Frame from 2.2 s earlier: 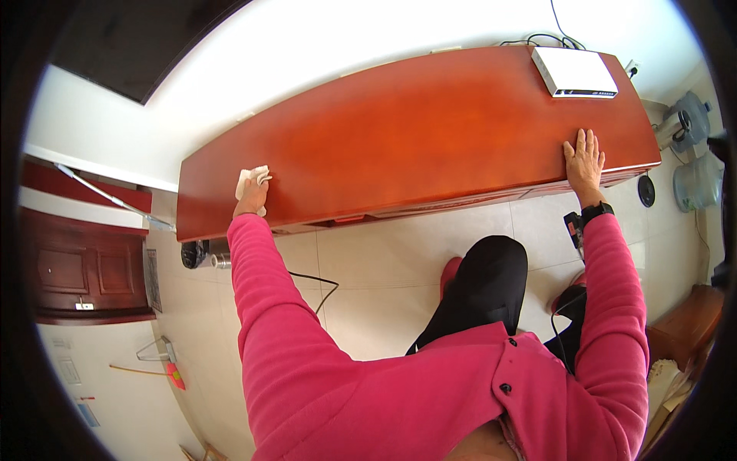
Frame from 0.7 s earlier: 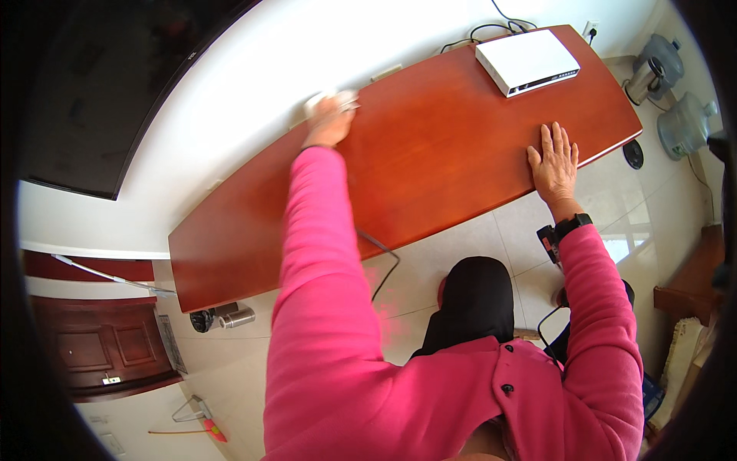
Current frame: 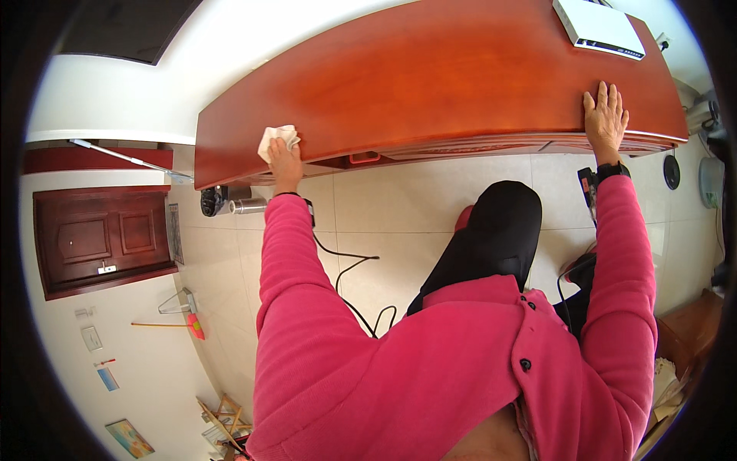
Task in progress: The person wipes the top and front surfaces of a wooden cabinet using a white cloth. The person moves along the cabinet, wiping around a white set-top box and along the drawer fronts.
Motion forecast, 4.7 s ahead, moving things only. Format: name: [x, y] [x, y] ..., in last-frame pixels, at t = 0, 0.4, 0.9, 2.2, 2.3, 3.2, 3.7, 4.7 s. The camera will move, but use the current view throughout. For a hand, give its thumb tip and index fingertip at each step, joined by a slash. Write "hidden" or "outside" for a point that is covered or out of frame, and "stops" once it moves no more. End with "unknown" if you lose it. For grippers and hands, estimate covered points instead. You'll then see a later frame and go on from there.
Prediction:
white cloth: [278, 141] [379, 111] [349, 123] [442, 114] [450, 113] [610, 58] [597, 190] [635, 172]
left hand: [297, 145]/[280, 136] [402, 133]/[382, 108] [373, 130]/[361, 116] [421, 96]/[438, 105] [432, 94]/[448, 105] [606, 58]/[604, 43] [597, 181]/[596, 166] [514, 133]/[513, 95]
right hand: [587, 95]/[604, 83] [598, 120]/[605, 102] [628, 209]/[621, 197] [626, 217]/[612, 202] [627, 218]/[613, 203] [629, 212]/[620, 198] [610, 211]/[594, 192] [625, 185]/[639, 173]

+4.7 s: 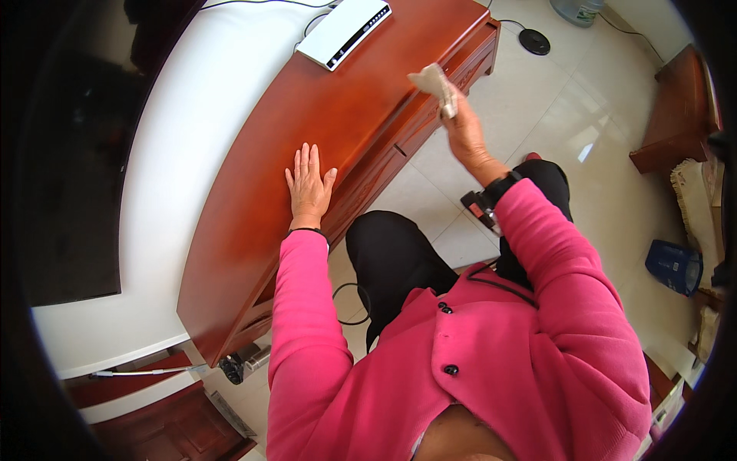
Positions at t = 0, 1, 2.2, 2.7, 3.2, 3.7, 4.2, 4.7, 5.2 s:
white cloth: [436, 86] [370, 101] [439, 10] [408, 42] [377, 80] [454, 10] [370, 111] [340, 128] [313, 98]
right hand: [440, 105]/[441, 83] [349, 131]/[350, 107] [422, 20]/[423, 6] [400, 62]/[391, 48] [365, 102]/[357, 83] [437, 19]/[439, 6] [363, 135]/[352, 118] [335, 156]/[323, 136] [307, 119]/[302, 102]

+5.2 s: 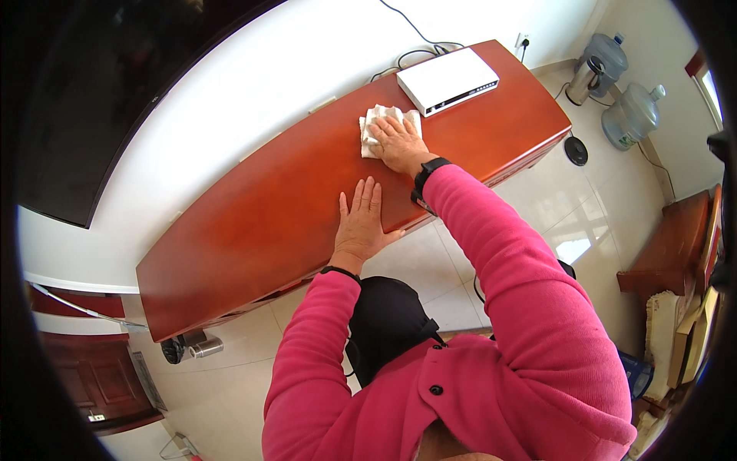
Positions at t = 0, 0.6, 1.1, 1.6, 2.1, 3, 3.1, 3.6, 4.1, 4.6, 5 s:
white cloth: [388, 128] [370, 91] [307, 156] [379, 103] [271, 170] [427, 160] [450, 162] [520, 118] [511, 80] [484, 57] [495, 56]
left hand: [400, 233]/[376, 184] [401, 238]/[377, 188] [392, 234]/[379, 195] [401, 234]/[377, 185] [395, 222]/[380, 188] [391, 230]/[371, 182] [389, 229]/[370, 182] [386, 232]/[366, 184] [385, 242]/[363, 192] [383, 247]/[363, 199] [384, 248]/[363, 199]
right hand: [374, 146]/[373, 126] [357, 100]/[359, 84] [299, 176]/[287, 158] [367, 118]/[367, 102] [265, 189]/[255, 173] [416, 184]/[407, 159] [443, 188]/[429, 167] [509, 127]/[505, 110] [501, 89]/[495, 74] [471, 67]/[465, 57] [485, 61]/[482, 50]

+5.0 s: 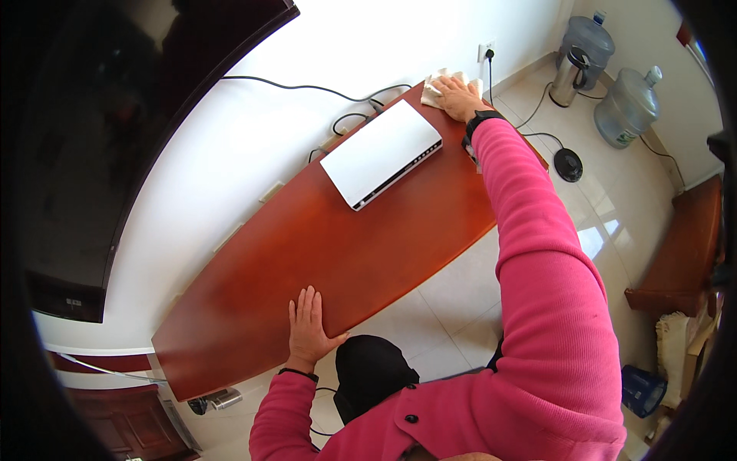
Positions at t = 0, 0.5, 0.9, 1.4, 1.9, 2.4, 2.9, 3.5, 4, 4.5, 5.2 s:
white cloth: [450, 88] [495, 122] [517, 147] [411, 238] [505, 169] [518, 168] [447, 228] [527, 159] [511, 164] [372, 272] [472, 177]
left hand: [347, 334]/[317, 294] [347, 326]/[315, 286] [343, 319]/[315, 281] unknown
right hand: [438, 98]/[434, 83] [480, 133]/[480, 112] [513, 157]/[514, 135] [387, 262]/[387, 233] [488, 183]/[497, 162] [505, 178]/[533, 171] [431, 247]/[467, 228] [512, 166]/[537, 154] [490, 176]/[498, 154] [357, 300]/[353, 275] [452, 190]/[455, 173]

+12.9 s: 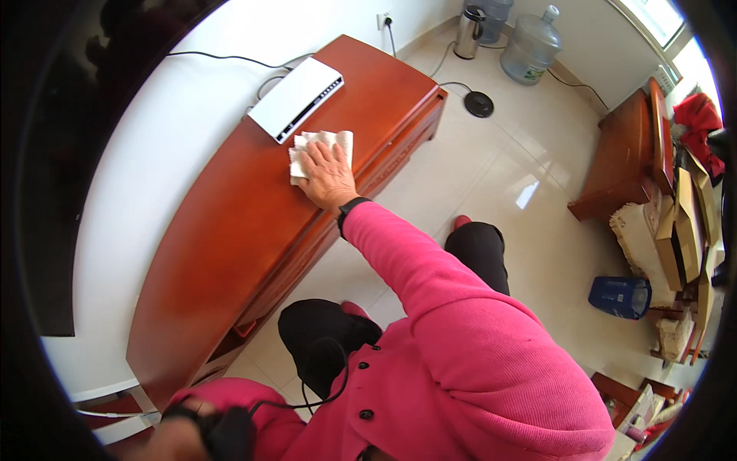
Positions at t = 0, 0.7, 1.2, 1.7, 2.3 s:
white cloth: [320, 153] [356, 126] [382, 74] [355, 63] [409, 79]
right hand: [300, 180]/[303, 153] [347, 148]/[342, 125] [371, 88]/[367, 73] [346, 75]/[340, 61] [400, 90]/[401, 74]

